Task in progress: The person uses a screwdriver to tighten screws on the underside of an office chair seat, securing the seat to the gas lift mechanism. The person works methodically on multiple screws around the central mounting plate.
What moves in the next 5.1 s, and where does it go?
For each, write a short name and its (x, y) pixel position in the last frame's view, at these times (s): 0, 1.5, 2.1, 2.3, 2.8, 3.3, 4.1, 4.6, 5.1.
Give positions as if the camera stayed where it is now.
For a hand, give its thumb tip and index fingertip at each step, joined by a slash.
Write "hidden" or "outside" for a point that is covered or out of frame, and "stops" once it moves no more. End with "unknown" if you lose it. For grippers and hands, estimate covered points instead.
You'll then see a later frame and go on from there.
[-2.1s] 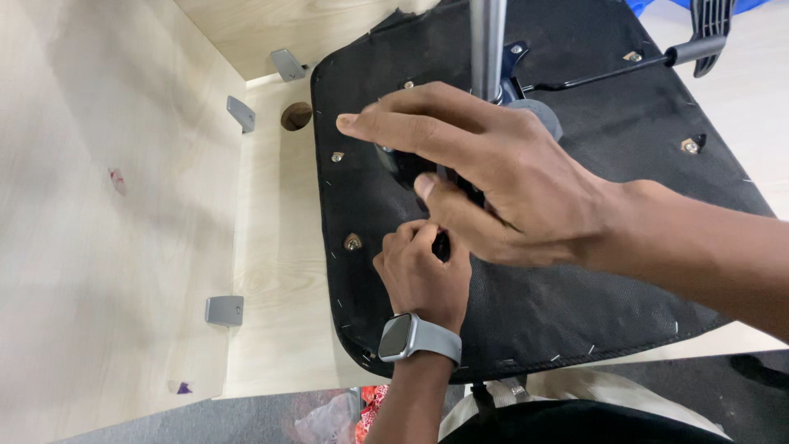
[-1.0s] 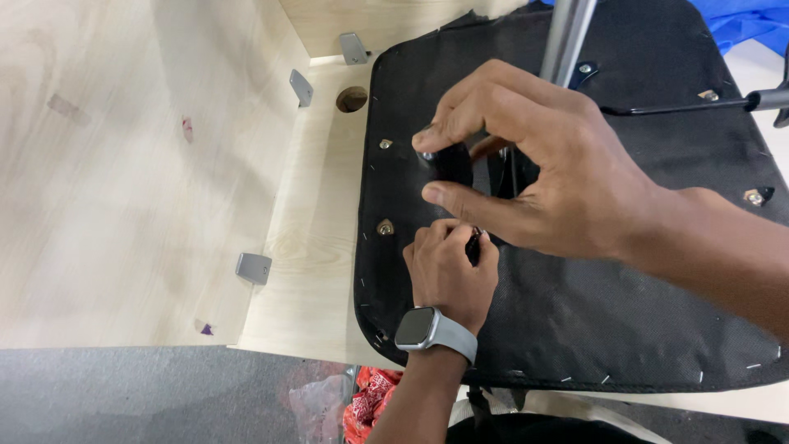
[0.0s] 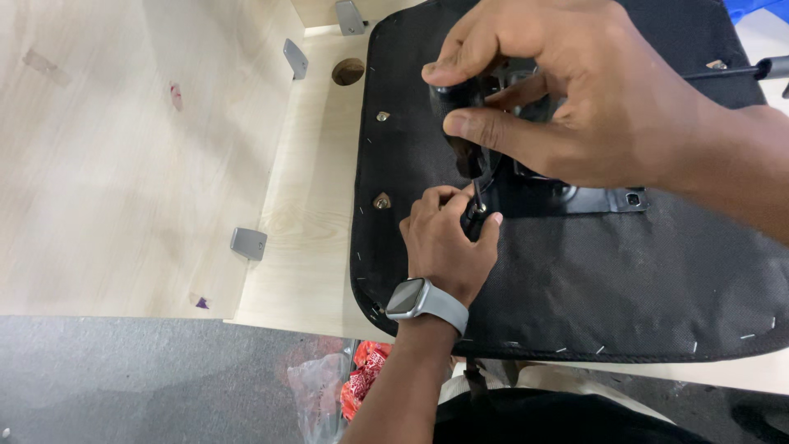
black-handled screwdriver: (469, 146) (499, 120) (488, 130) (489, 130) (489, 123) (522, 106) (762, 224) outside outside
small silver screw: (481, 207) (483, 206) (481, 207) (480, 206) (479, 204) (478, 208) (488, 279) stops
left hand: (495, 218)/(469, 188) (486, 217)/(470, 189) (484, 218)/(470, 188) (483, 218)/(470, 188) (482, 216)/(468, 188) (483, 219)/(471, 187) (661, 300)/(646, 272) outside/(776, 291) outside/(779, 281)
right hand: (461, 120)/(451, 78) (484, 151)/(495, 50) (488, 146)/(458, 88) (491, 144)/(468, 96) (468, 150)/(479, 70) (508, 117)/(519, 39) outside outside (722, 218)/(708, 202)

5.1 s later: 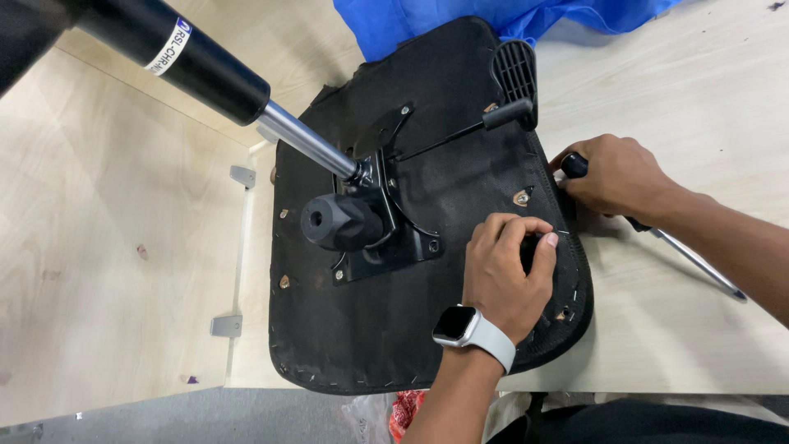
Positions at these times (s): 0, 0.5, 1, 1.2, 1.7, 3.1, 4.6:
black-handled screwdriver: (641, 222) (650, 204) (571, 162) (602, 134) (622, 182) (402, 138) (450, 142)
small silver screw: (558, 176) (563, 153) (517, 182) (479, 195) (450, 210) (426, 216) (449, 201)
left hand: (551, 239)/(545, 234) (524, 224)/(522, 211) (532, 195)/(527, 184) (492, 206)/(482, 196) (453, 218)/(449, 214) (450, 212)/(443, 204) (451, 207)/(445, 193)
right hand: (565, 185)/(560, 173) (572, 154)/(580, 155) (526, 185)/(533, 171) (544, 158)/(560, 146) (519, 122)/(537, 119) (388, 105)/(397, 96) (434, 131)/(452, 71)

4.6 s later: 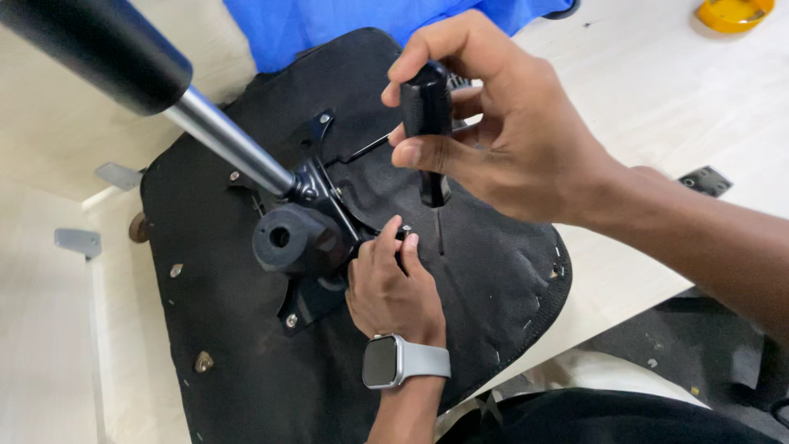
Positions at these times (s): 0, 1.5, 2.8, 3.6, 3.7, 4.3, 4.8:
black-handled screwdriver: (432, 160) (397, 150) (377, 184) (384, 193) (385, 192) (378, 192) (370, 184)
small silver screw: (406, 231) (405, 235) (401, 253) stops
left hand: (411, 235)/(397, 224) (407, 244)/(397, 235) (414, 246)/(402, 244) (414, 242)/(402, 236) stops
right hand: (405, 156)/(409, 84) (354, 185)/(359, 99) (357, 188)/(343, 123) (368, 185)/(357, 138) (366, 189)/(356, 143) (403, 125)/(325, 127) (380, 137)/(327, 120)

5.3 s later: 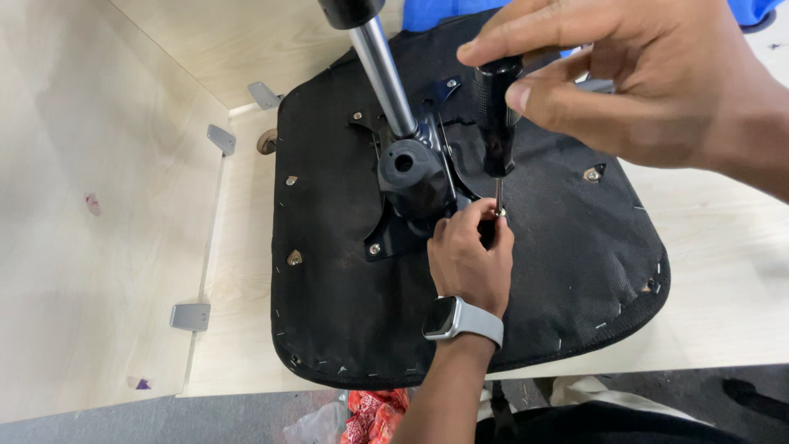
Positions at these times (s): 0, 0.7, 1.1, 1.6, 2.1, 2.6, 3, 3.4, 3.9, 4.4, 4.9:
black-handled screwdriver: (498, 136) (502, 139) (498, 135) (483, 144) (485, 148) (486, 134) (481, 119) (512, 122) (486, 123) (485, 118) (493, 113)
small silver screw: (501, 212) (498, 210) (499, 209) (498, 208) (498, 207) (494, 202) stops
right hand: (524, 92)/(483, 62) (510, 113)/(489, 77) (511, 107)/(488, 74) (509, 112)/(473, 83) (502, 129)/(472, 84) (471, 130)/(475, 64) (475, 112)/(452, 68) (486, 103)/(512, 63) (505, 117)/(447, 64) (492, 93)/(461, 35) (480, 100)/(474, 46)

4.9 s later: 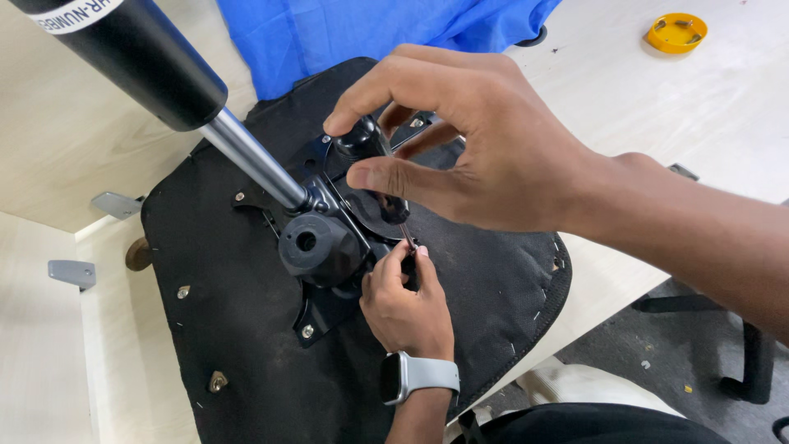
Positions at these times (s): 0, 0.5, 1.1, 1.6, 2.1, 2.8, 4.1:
right hand: (365, 178)/(340, 133) (362, 166)/(332, 123) (378, 165)/(349, 133) (374, 172)/(323, 129) (367, 186)/(354, 114) (385, 161)/(356, 120) (372, 174)/(368, 121)

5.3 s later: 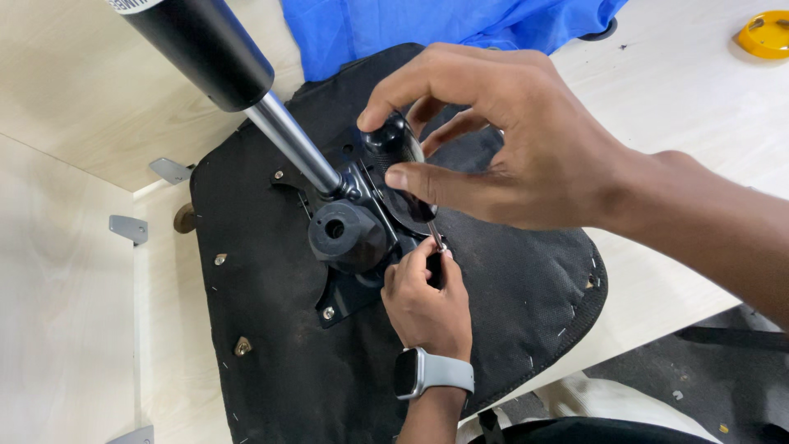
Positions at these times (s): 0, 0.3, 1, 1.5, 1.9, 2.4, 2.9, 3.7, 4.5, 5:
black-handled screwdriver: (412, 184) (418, 181) (422, 165) (421, 167) (424, 168) (419, 176) (412, 179) (416, 178) (444, 181) (461, 179)
small silver screw: (441, 248) (443, 246) (447, 238) (448, 239) (443, 241) (438, 242) (439, 242) (445, 240) (454, 243) (462, 243)
right hand: (400, 178)/(371, 133) (400, 164)/(386, 121) (403, 171)/(387, 108) (411, 177)/(378, 125) (408, 154)/(405, 113) (404, 161)/(389, 120) (417, 142)/(393, 123) (416, 158)/(392, 124) (433, 163)/(417, 119) (437, 157)/(439, 125)

